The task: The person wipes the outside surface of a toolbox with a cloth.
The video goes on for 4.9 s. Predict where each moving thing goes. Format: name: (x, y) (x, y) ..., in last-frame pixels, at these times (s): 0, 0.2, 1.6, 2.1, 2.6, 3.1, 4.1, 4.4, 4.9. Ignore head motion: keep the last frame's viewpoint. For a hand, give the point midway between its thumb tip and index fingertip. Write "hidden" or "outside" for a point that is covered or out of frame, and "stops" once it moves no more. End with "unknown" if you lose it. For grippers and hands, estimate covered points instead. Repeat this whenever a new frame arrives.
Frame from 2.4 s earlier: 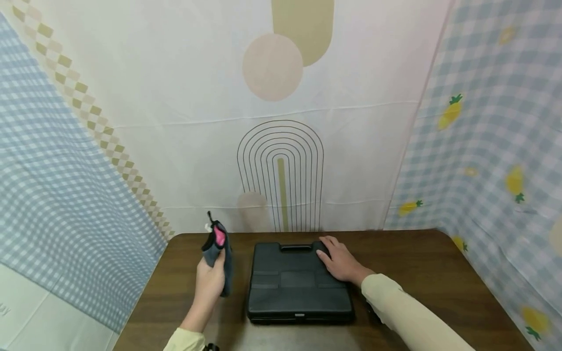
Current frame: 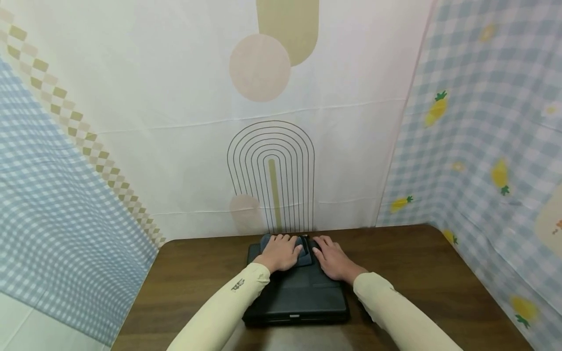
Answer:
folded blue-gray cloth: (287, 251) (287, 250) (255, 254) (253, 281) (255, 304) (256, 304) (284, 304) (299, 304) (299, 304)
left hand: (301, 241) (301, 241) (253, 245) (250, 273) (261, 304) (260, 305) (303, 310) (318, 309) (318, 309)

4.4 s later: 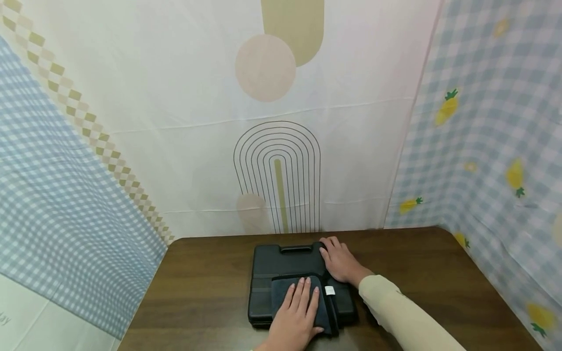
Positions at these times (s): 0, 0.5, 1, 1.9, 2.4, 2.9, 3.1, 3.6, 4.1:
folded blue-gray cloth: (304, 304) (304, 304) (283, 306) (262, 304) (261, 273) (264, 251) (265, 252) (267, 252) (270, 253)
left hand: (322, 310) (323, 310) (298, 313) (260, 292) (256, 260) (265, 240) (265, 241) (267, 241) (285, 245)

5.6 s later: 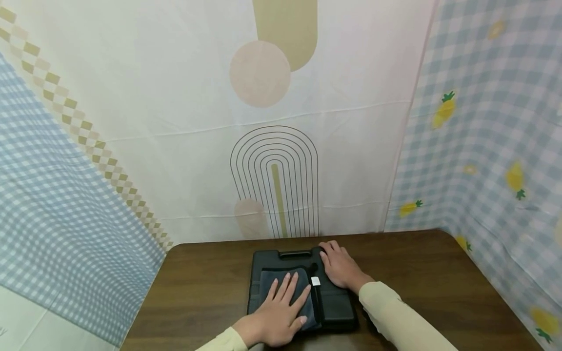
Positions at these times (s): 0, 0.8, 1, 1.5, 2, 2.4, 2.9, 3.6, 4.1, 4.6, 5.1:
folded blue-gray cloth: (291, 296) (286, 307) (275, 312) (265, 314) (266, 310) (268, 296) (272, 269) (275, 262) (272, 261) (267, 258) (261, 265)
left hand: (314, 301) (308, 315) (297, 318) (287, 320) (288, 307) (290, 293) (291, 265) (291, 252) (287, 248) (272, 246) (263, 257)

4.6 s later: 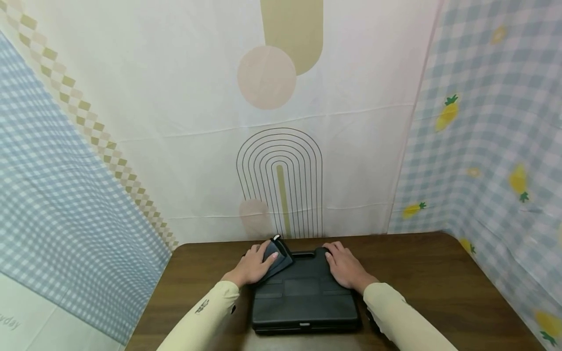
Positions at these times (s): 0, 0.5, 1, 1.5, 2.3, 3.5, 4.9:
folded blue-gray cloth: (271, 258) (265, 265) (258, 284) (249, 286) (217, 300) (215, 304) (208, 307)
black plastic toolbox: (305, 290) (305, 290) (305, 289) (305, 290) (305, 291) (305, 292) (298, 302)
left hand: (276, 246) (267, 257) (259, 272) (249, 270) (216, 285) (212, 290) (204, 293)
right hand: (326, 249) (326, 249) (326, 249) (326, 250) (313, 249) (315, 255) (296, 266)

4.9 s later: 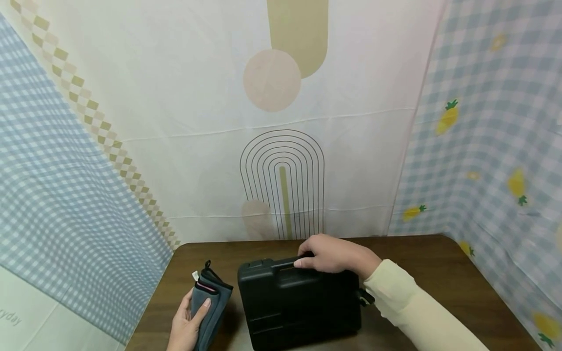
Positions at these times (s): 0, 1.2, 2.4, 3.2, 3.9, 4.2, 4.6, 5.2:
black plastic toolbox: (299, 301) (296, 278) (296, 278) (302, 289) stops
right hand: (298, 266) (300, 279) (301, 316) (307, 330) (308, 267) (320, 244) stops

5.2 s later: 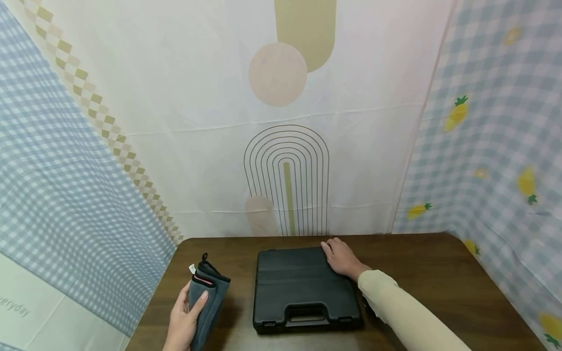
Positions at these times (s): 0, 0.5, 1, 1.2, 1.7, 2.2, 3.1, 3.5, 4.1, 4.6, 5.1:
folded blue-gray cloth: (208, 298) (235, 287) (262, 273) (261, 273) (262, 269) (269, 257) (302, 255) (300, 255) (289, 258) (271, 280) (265, 303)
left hand: (204, 283) (234, 269) (264, 261) (264, 261) (265, 257) (275, 244) (319, 244) (318, 245) (305, 253) (288, 279) (282, 303)

